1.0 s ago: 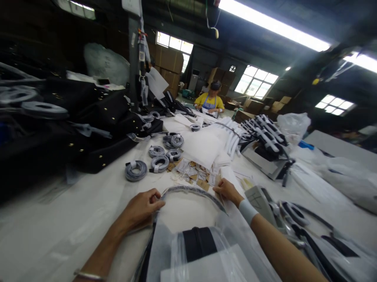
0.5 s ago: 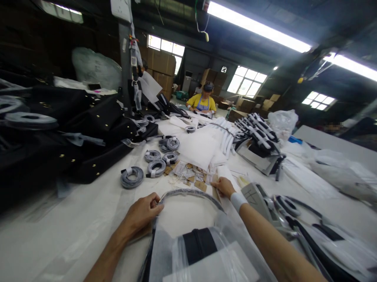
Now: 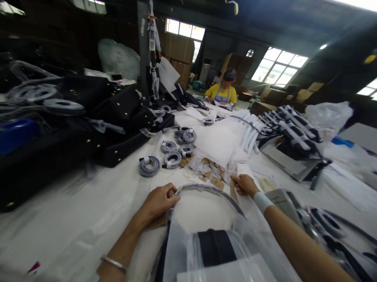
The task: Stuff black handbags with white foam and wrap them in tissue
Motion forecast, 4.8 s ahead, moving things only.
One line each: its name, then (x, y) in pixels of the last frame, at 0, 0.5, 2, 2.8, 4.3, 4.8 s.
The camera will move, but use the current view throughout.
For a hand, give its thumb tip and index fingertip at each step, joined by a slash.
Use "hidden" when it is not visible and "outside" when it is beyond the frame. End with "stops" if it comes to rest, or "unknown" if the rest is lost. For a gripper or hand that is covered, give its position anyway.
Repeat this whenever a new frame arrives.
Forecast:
black handbag wrapped in tissue: (217, 259) (214, 248) (215, 265) (220, 265) (223, 263) (221, 262)
coiled strap in plastic wrap: (172, 160) (172, 160) (202, 212) (197, 209) (189, 205) (189, 205)
left hand: (178, 198)/(177, 195) (178, 199)/(177, 196) (176, 199)/(175, 195) (191, 194)/(193, 192) (183, 196)/(187, 192) (183, 196)/(186, 192)
right hand: (230, 175)/(233, 181) (196, 166)/(195, 165) (199, 199)/(193, 200) (198, 196)/(195, 186) (231, 182)/(232, 185) (228, 184)/(231, 187)

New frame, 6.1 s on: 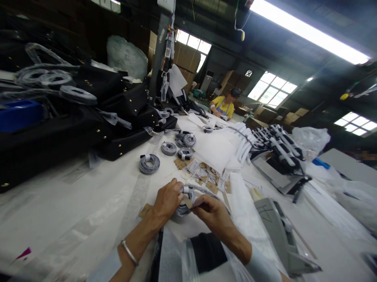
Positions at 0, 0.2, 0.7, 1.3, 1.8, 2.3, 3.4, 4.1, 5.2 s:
coiled strap in plastic wrap: (183, 203) (184, 204) (183, 204) (182, 206) (182, 207) (178, 209) (184, 213) (186, 215) (189, 214)
brown paper tag: (188, 202) (188, 203) (192, 205) (191, 203) (190, 209) (185, 212) (190, 193) (189, 195) hidden
left hand: (179, 193)/(183, 188) (180, 193)/(184, 189) (180, 192)/(184, 187) (184, 187)/(183, 187) (187, 184)/(188, 193) (185, 188)/(182, 191) (188, 192)/(186, 195) (192, 204)/(190, 200) (195, 205)/(193, 195)
right hand: (192, 209)/(193, 210) (193, 207)/(192, 210) (189, 197)/(183, 194) (188, 196)/(184, 197) (192, 198)/(182, 192) (185, 203)/(176, 197) (187, 194)/(192, 195) (191, 196)/(196, 194) (189, 193)/(187, 195)

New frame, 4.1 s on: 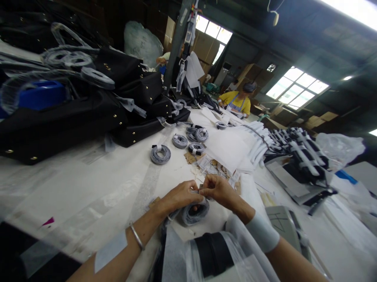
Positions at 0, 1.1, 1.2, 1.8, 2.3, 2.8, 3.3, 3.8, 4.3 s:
black handbag wrapped in tissue: (215, 265) (217, 270) (217, 270) (217, 272) (217, 271) (218, 272) (219, 267) stops
coiled strap in plastic wrap: (194, 210) (197, 209) (197, 209) (195, 204) (192, 202) (196, 200) (197, 197) stops
piece of clear tape: hidden hidden hidden hidden hidden hidden hidden (328, 279) outside
left hand: (201, 200)/(199, 195) (205, 201)/(203, 191) (204, 198)/(203, 191) (199, 192)/(197, 189) (200, 186)/(197, 187) (199, 187)/(197, 185) (202, 186)/(197, 184) stops
right hand: (201, 192)/(206, 191) (200, 188)/(197, 190) (199, 187)/(198, 191) (201, 187)/(197, 188) (207, 199)/(197, 185) (290, 220)/(285, 210) (337, 279)/(321, 279) (344, 280)/(334, 279) outside

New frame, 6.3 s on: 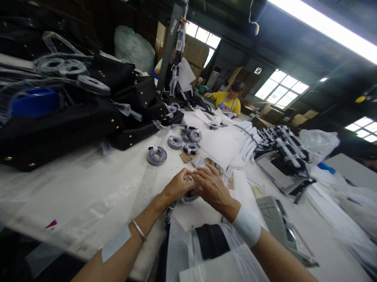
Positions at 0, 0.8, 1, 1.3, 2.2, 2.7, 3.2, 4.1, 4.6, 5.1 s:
black handbag wrapped in tissue: (213, 255) (211, 256) (211, 256) (214, 264) (217, 252) (209, 253) (217, 253) (204, 232) (202, 231) (208, 235)
coiled strap in plastic wrap: (189, 192) (186, 195) (189, 196) (190, 196) (188, 178) stops
left hand: (197, 184)/(195, 176) (184, 171)/(183, 166) (188, 178)/(187, 174) (190, 189)/(191, 183) outside/(231, 245) outside/(226, 266) outside/(241, 272) (212, 265)/(229, 250) (221, 271)/(232, 259) (220, 274)/(232, 260)
right hand: (193, 186)/(189, 176) (188, 190)/(184, 175) (202, 195)/(200, 179) outside (249, 237)/(242, 211) (231, 230)/(232, 210) outside/(250, 238) (242, 263)/(234, 237) (243, 267)/(234, 238) (242, 254)/(240, 222)

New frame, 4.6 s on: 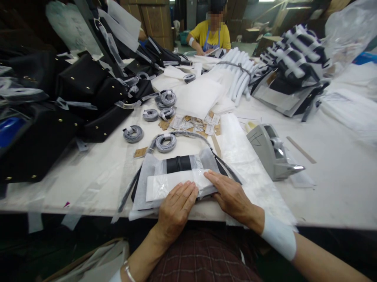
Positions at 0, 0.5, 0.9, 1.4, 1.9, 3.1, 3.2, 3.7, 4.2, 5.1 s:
left hand: (189, 200)/(199, 190) (188, 202)/(197, 191) (190, 202)/(196, 195) (184, 199)/(181, 181) (178, 207)/(167, 178) (194, 204)/(192, 180) (194, 202)/(189, 176) (191, 201)/(184, 172) (191, 201)/(190, 178) (133, 208)/(141, 184)
right hand: (218, 191)/(204, 175) (201, 185)/(197, 162) (189, 176)/(186, 164) (191, 174)/(188, 163) (194, 178)/(189, 162) (205, 194)/(202, 172) (212, 192)/(211, 171) (197, 202)/(194, 164) (199, 203)/(197, 171) (197, 193)/(187, 202)

